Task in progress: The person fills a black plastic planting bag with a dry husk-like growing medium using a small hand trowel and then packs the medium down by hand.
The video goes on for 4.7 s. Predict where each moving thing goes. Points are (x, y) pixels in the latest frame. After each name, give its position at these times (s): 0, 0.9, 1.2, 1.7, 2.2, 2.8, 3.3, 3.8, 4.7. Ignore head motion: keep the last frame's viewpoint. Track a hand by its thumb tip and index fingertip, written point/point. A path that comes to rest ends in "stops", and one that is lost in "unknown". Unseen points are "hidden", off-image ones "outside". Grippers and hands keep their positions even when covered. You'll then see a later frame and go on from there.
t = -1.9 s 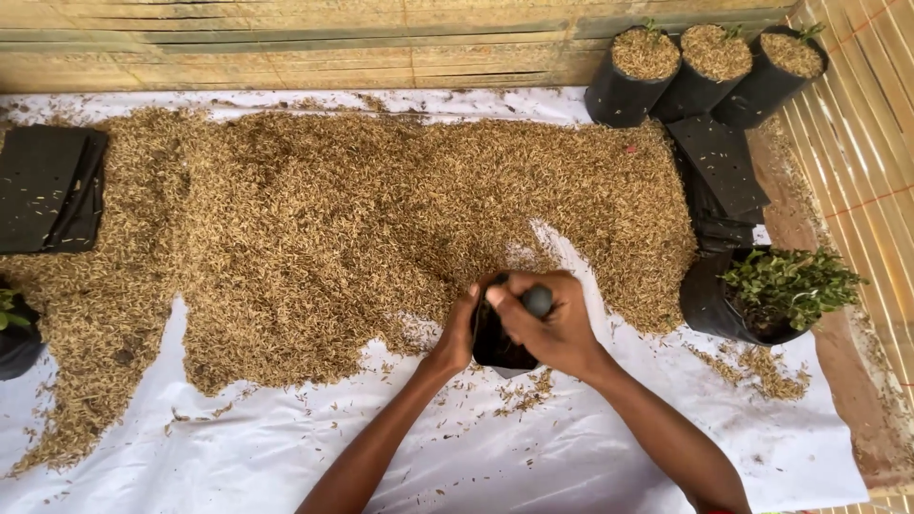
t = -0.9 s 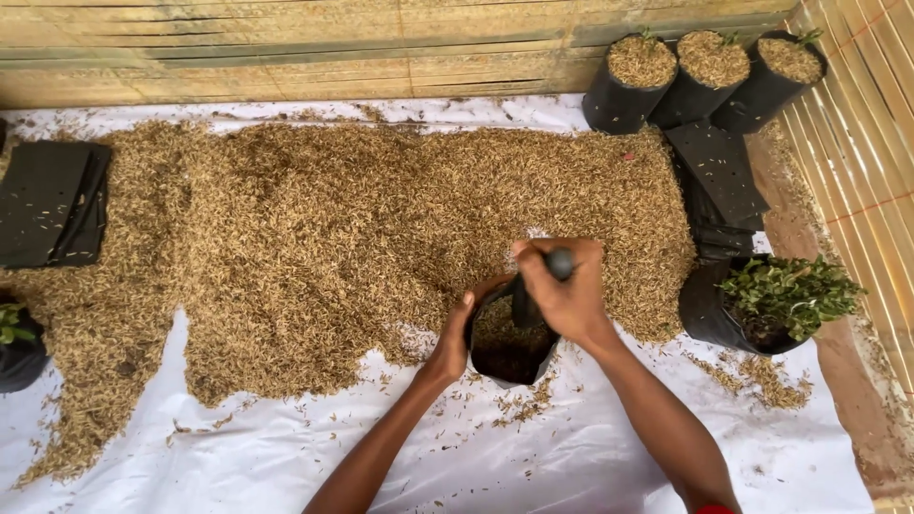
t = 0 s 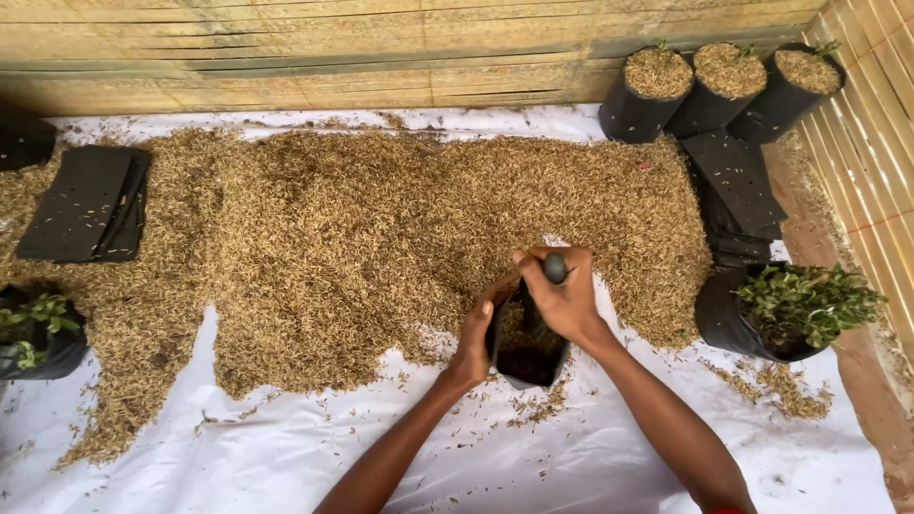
dark hand trowel: (538, 290) (514, 312) (526, 311) (528, 320) (528, 319) (516, 322) (534, 325) (562, 329) (577, 336)
left hand: (494, 297)/(526, 269) (495, 300)/(514, 277) (485, 294)/(517, 264) (485, 296)/(516, 268) (486, 295)/(521, 270) (498, 297)/(527, 303) (508, 263)/(537, 264) (526, 334)/(521, 318) (487, 306)/(483, 314)
right hand: (514, 252)/(532, 295) (493, 276)/(516, 316) (547, 286)/(546, 321) (551, 324)/(553, 349) (565, 300)/(555, 340) (488, 287)/(502, 317) (511, 291)/(532, 324) (563, 294)/(565, 329) (603, 322)/(590, 348)

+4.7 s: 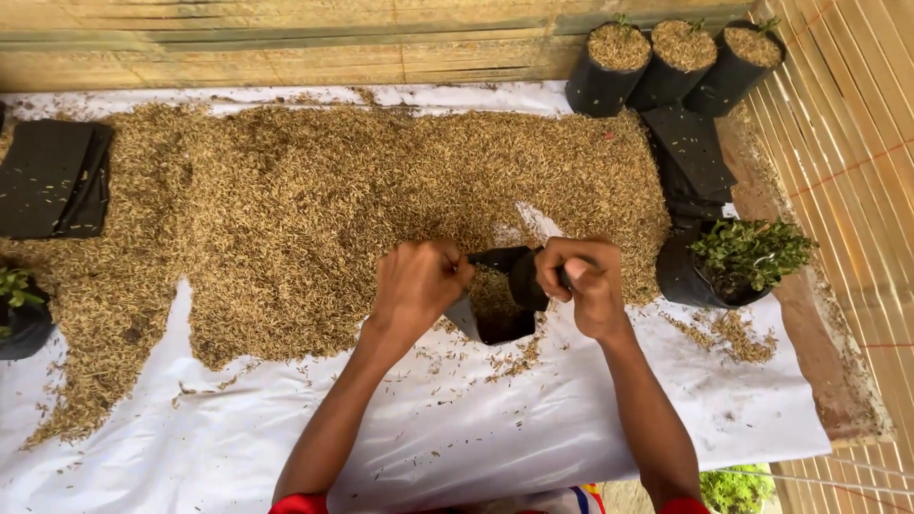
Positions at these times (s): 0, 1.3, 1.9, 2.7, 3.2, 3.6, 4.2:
dark hand trowel: (541, 280) (497, 266) (476, 276) (481, 268) (476, 281) (475, 278) (484, 263)
open black plastic planting bag: (498, 297) (484, 295) (479, 301) stops
left hand: (459, 267)/(455, 275) (445, 260)/(454, 236) (424, 285)/(422, 262) (434, 295)/(415, 250) (454, 309)/(421, 255) (447, 303)/(428, 263) (448, 304)/(435, 258)
right hand: (564, 261)/(555, 293) (520, 251)/(513, 283) (458, 249)/(478, 280) (479, 238)/(481, 271) (480, 270)/(481, 288) (464, 254)/(478, 282) (494, 234)/(486, 267)

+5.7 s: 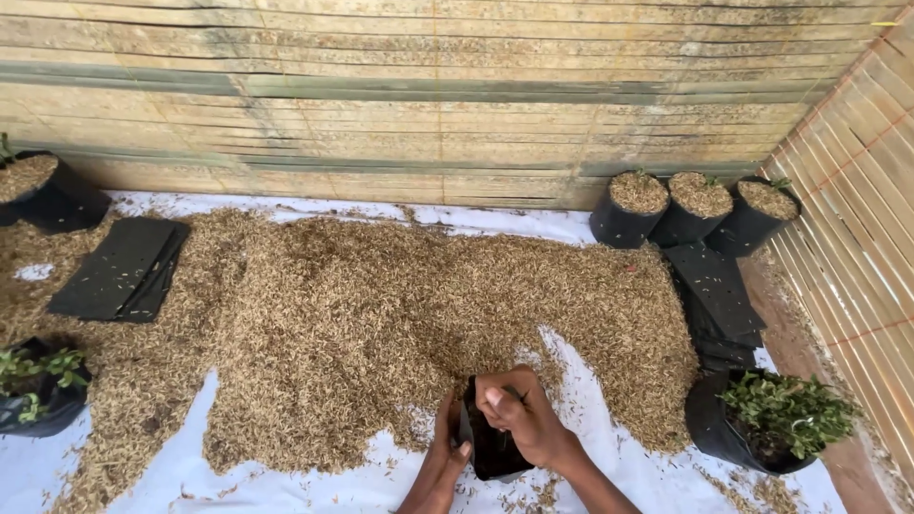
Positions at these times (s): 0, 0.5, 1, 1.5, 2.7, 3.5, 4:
dark hand trowel: (500, 414) (500, 415) (499, 415) (502, 408) (598, 344) (504, 326) (541, 318)
left hand: (471, 441)/(456, 387) (468, 435)/(456, 387) (467, 436)/(453, 386) (461, 425)/(452, 383) (461, 427)/(453, 383) (458, 436)/(456, 384) (453, 443)/(454, 392)
right hand: (493, 397)/(504, 422) (495, 406)/(499, 425) (493, 401)/(499, 425) (487, 403)/(500, 424) (640, 344)/(625, 332) (522, 319)/(521, 318) (580, 307)/(565, 305)

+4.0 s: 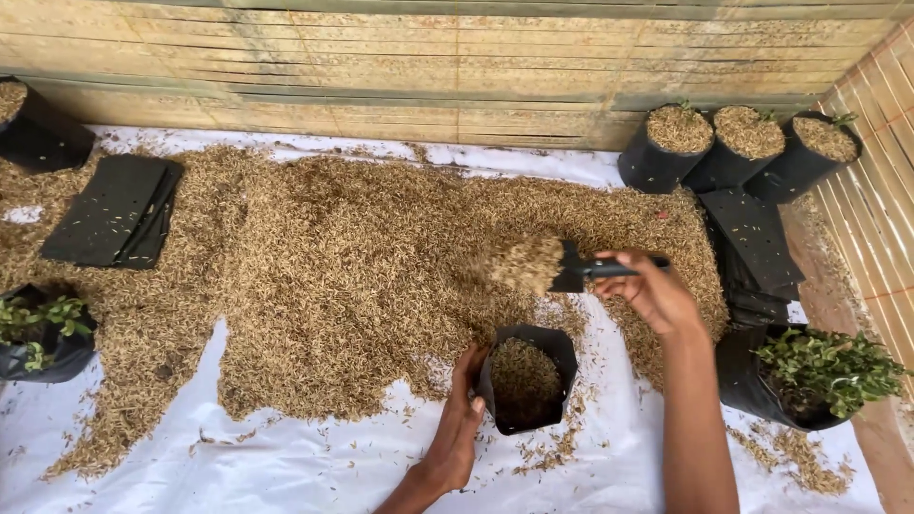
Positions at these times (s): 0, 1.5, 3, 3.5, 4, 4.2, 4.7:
dark hand trowel: (574, 267) (589, 343) (531, 359) (541, 371) (546, 347) (536, 344) (544, 354)
left hand: (485, 398)/(482, 343) (477, 374)/(507, 339) (469, 364)/(494, 330) (472, 363)/(496, 327) (474, 360)/(503, 324) (481, 356)/(507, 326) (486, 354)/(514, 328)
right hand: (619, 257)/(601, 253) (627, 325)/(611, 315) (521, 319)/(540, 374) (527, 348)/(551, 398) (536, 325)/(546, 360) (523, 316)/(537, 346) (523, 344)/(542, 366)

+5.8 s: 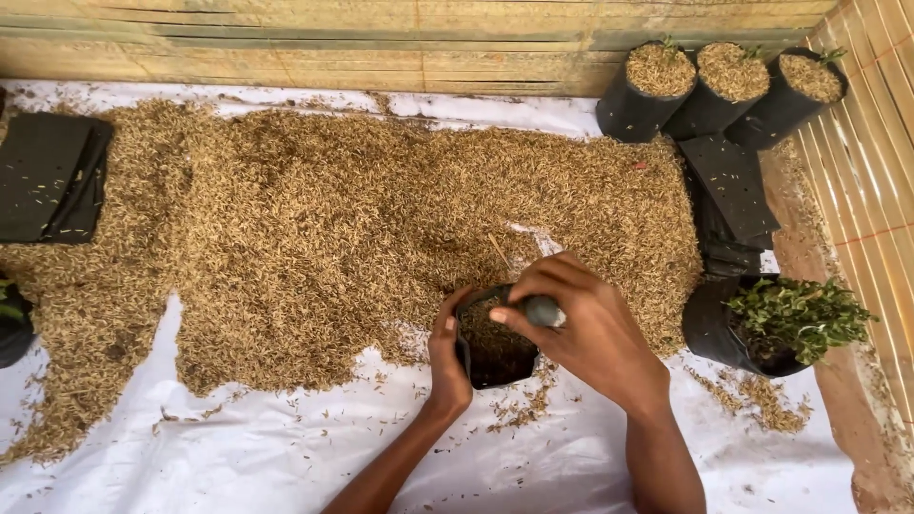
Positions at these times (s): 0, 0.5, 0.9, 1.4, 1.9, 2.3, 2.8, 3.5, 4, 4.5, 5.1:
dark hand trowel: (520, 310) (526, 303) (512, 309) (515, 307) (513, 332) (609, 303) (656, 313) (479, 216) (485, 225) (589, 249) (585, 311)
open black plastic planting bag: (496, 338) (497, 336) (496, 333) (497, 335) (499, 336) (500, 345) (506, 337) (485, 318) (485, 318) (490, 325) (492, 327)
left hand: (453, 320)/(484, 282) (455, 314)/(479, 281) (454, 314)/(479, 279) (459, 319)/(484, 281) (453, 315)/(477, 279) (454, 325)/(475, 282) (531, 308)/(525, 291) (413, 297)/(438, 274) (424, 326)/(443, 284) (443, 296)/(469, 255) (451, 299)/(477, 250)
right hand: (512, 317)/(518, 309) (518, 299)/(524, 295) (522, 324)/(502, 303) (517, 313)/(503, 297) (513, 350)/(493, 336) (616, 303)/(613, 276) (677, 321)/(667, 312) (493, 203)/(483, 202) (500, 214)/(491, 209) (623, 240)/(609, 239) (612, 292)/(595, 286)

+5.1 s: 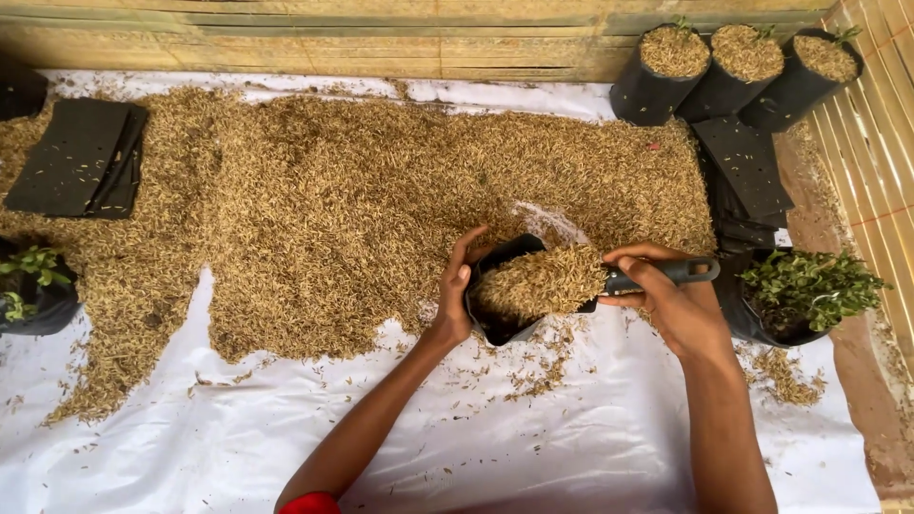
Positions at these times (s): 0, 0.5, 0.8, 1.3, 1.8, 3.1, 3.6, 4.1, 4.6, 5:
dark hand trowel: (597, 281) (580, 264) (497, 273) (532, 264) (509, 273) (504, 259) (527, 255) (515, 267) (513, 253) (513, 244)
left hand: (467, 267)/(492, 223) (466, 261)/(492, 220) (464, 255)/(487, 221) (458, 252)/(483, 218) (457, 252)/(480, 219) (461, 253)/(485, 222) (462, 254)/(489, 219) (472, 250)/(494, 217) stops
right hand: (624, 262)/(608, 257) (579, 239)/(577, 261) (496, 270)/(518, 294) (526, 256)/(539, 268) (501, 273)/(513, 287) (500, 264)/(497, 255) (521, 265)/(517, 246) (527, 276)/(501, 254) (514, 258)/(509, 248) (512, 250)/(509, 230)

